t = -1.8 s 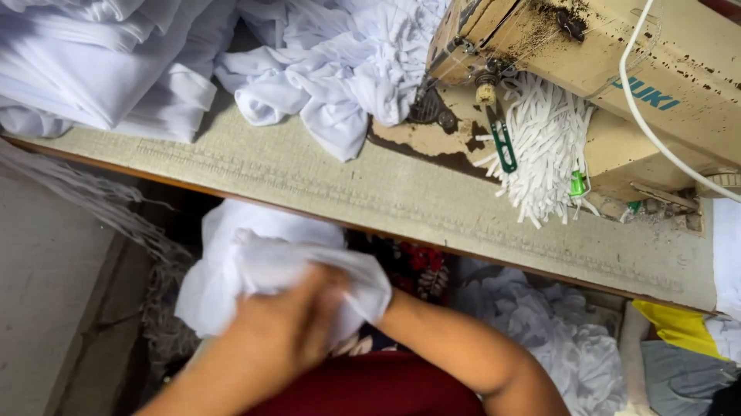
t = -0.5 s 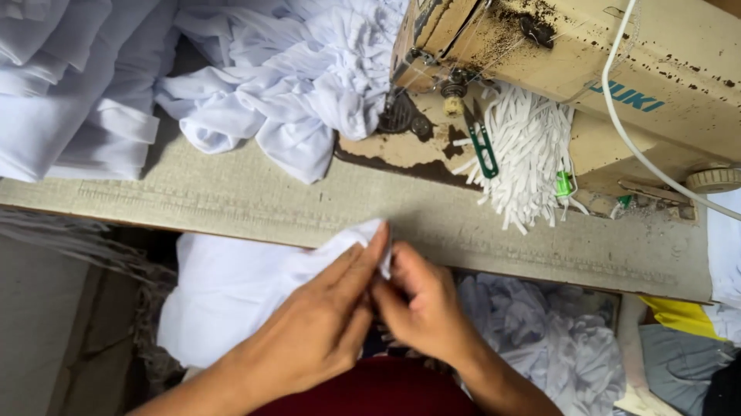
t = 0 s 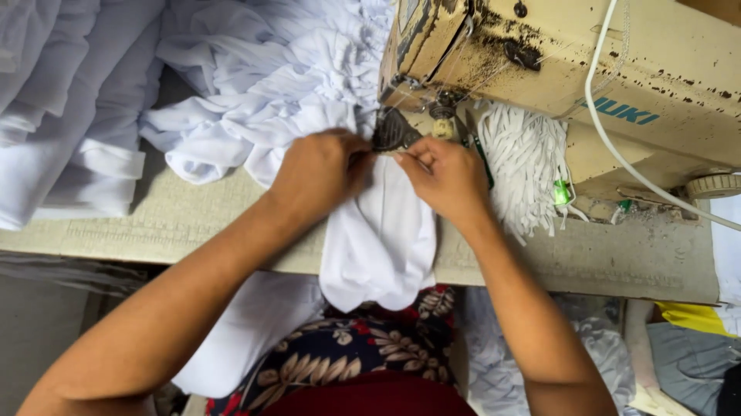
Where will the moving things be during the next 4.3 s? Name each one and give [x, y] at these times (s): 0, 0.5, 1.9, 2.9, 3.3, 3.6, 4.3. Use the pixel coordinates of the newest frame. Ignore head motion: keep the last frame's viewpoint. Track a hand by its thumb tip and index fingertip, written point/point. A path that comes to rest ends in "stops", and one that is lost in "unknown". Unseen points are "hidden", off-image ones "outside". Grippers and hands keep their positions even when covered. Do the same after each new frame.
left hand: [370, 159]/[369, 155] [358, 102]/[359, 98] [143, 180]/[143, 172] [357, 214]/[373, 194] [374, 137]/[372, 139] [369, 149]/[365, 147] [351, 141]/[364, 135]
right hand: [397, 161]/[407, 163] [460, 126]/[474, 130] [468, 225]/[469, 216] [367, 226]/[371, 217] [390, 145]/[388, 140] [385, 155]/[386, 148] [405, 149]/[384, 144]

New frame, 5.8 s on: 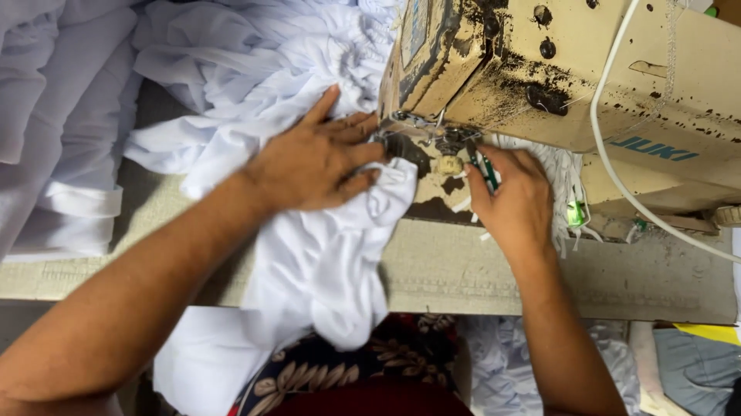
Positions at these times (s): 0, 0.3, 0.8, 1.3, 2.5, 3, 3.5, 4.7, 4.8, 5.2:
left hand: [382, 178]/[385, 161] [367, 175]/[377, 166] [377, 177]/[400, 160] [311, 132]/[300, 29] [333, 257]/[354, 238] [378, 262]/[380, 247] [276, 215]/[314, 185] [362, 235]/[379, 215] [362, 223]/[373, 208] [323, 149]/[334, 145]
right hand: [474, 167]/[483, 143] [499, 153]/[494, 146] [408, 162]/[421, 148] [440, 242]/[464, 192] outside/[627, 373] [402, 269]/[430, 229] [339, 288]/[353, 283] [373, 276]/[361, 272] [376, 259]/[364, 256] [381, 181]/[371, 177]

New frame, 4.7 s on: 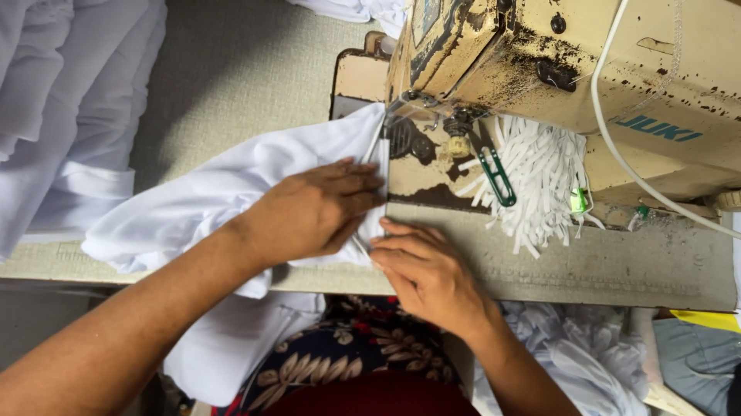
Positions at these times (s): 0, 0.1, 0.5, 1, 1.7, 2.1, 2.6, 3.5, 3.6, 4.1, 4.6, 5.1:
left hand: [370, 218]/[386, 199] [369, 206]/[380, 193] [332, 132]/[342, 129] [399, 191]/[390, 179] [390, 256]/[348, 263] [368, 200]/[385, 187] [330, 176]/[340, 150] [383, 291]/[357, 281] [384, 237]/[350, 236] [364, 177]/[377, 164] [371, 296]/[337, 294] [373, 193]/[390, 170]
right hand: [379, 259]/[368, 255] [382, 243]/[370, 240] [387, 167]/[376, 163] [352, 276]/[360, 269] [385, 279]/[378, 266] [387, 229]/[374, 227] [373, 192]/[366, 171] [389, 281]/[379, 269] [380, 281]/[376, 271] [381, 218]/[372, 217] [377, 262]/[369, 259] [382, 237]/[374, 227]

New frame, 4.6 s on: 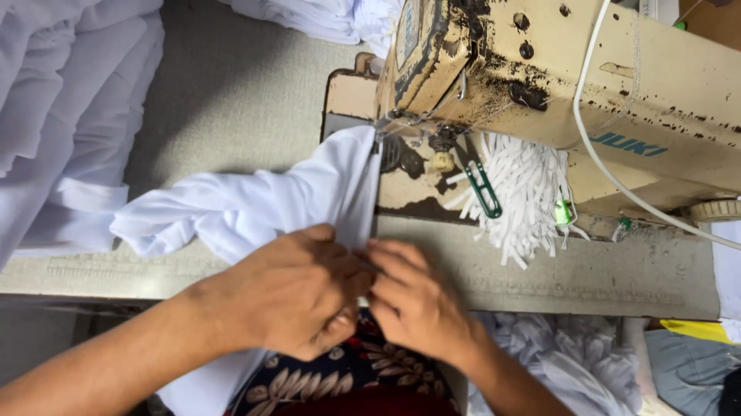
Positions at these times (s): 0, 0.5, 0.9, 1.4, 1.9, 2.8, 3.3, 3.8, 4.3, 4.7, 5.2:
left hand: [361, 309]/[328, 308] [363, 208]/[380, 185] [338, 229]/[329, 234] [355, 196]/[368, 187] [281, 208]/[298, 200] [242, 305]/[250, 307] outside [83, 350]/[95, 330] outside/[460, 386] [200, 339]/[222, 271] [359, 279]/[343, 281]
right hand: [367, 275]/[360, 273] [372, 250]/[365, 240] [368, 237]/[356, 234] [370, 241]/[359, 234] [329, 347]/[313, 306] [302, 323]/[310, 306] [309, 382]/[299, 353] [376, 352]/[362, 330] [361, 376]/[343, 360] [385, 392]/[370, 363] [410, 266]/[405, 278]

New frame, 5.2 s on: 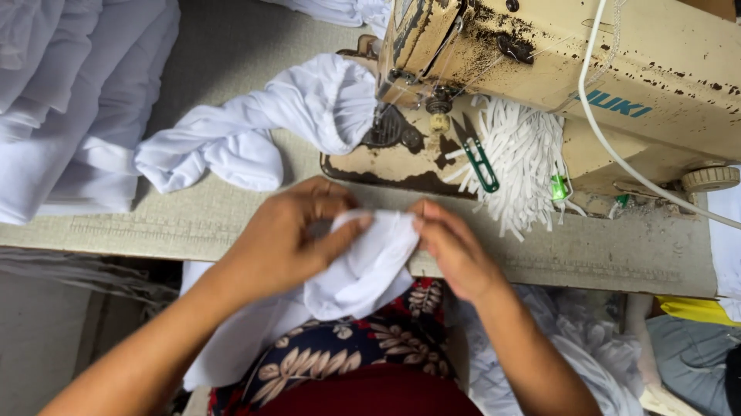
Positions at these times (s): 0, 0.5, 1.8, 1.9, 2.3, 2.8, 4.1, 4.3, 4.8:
left hand: [365, 224]/[350, 230] [358, 116]/[361, 107] [216, 235]/[219, 222] [206, 221]/[194, 208] [217, 164]/[228, 166] [368, 236]/[378, 202] [375, 145]/[370, 128] [363, 144]/[374, 140] [361, 130]/[367, 133]
right hand: [413, 224]/[408, 236] [397, 115]/[413, 128] [452, 243]/[453, 234] [453, 233]/[450, 223] [491, 206]/[483, 202] [365, 245]/[370, 224] [386, 145]/[381, 135] [404, 146]/[386, 151] [405, 139]/[382, 134]

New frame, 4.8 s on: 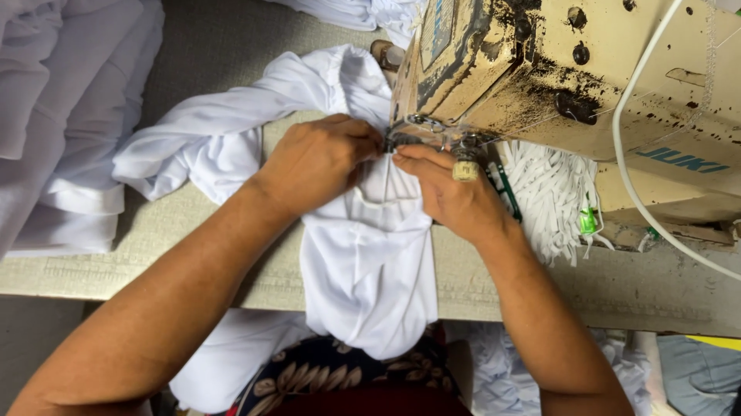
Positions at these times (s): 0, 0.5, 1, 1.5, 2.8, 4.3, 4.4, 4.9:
left hand: [367, 158]/[374, 160] [419, 190]/[411, 135] [420, 201]/[407, 142] [376, 170]/[389, 170] [310, 302]/[322, 264] [360, 245]/[393, 222] [365, 236]/[391, 216] [342, 163]/[345, 150]
right hand: [417, 169]/[391, 162] [628, 202]/[637, 204] [653, 213]/[640, 210] [520, 171]/[518, 157] [392, 233]/[390, 214] [379, 299]/[369, 293] [381, 286]/[372, 281] [393, 189]/[381, 185]

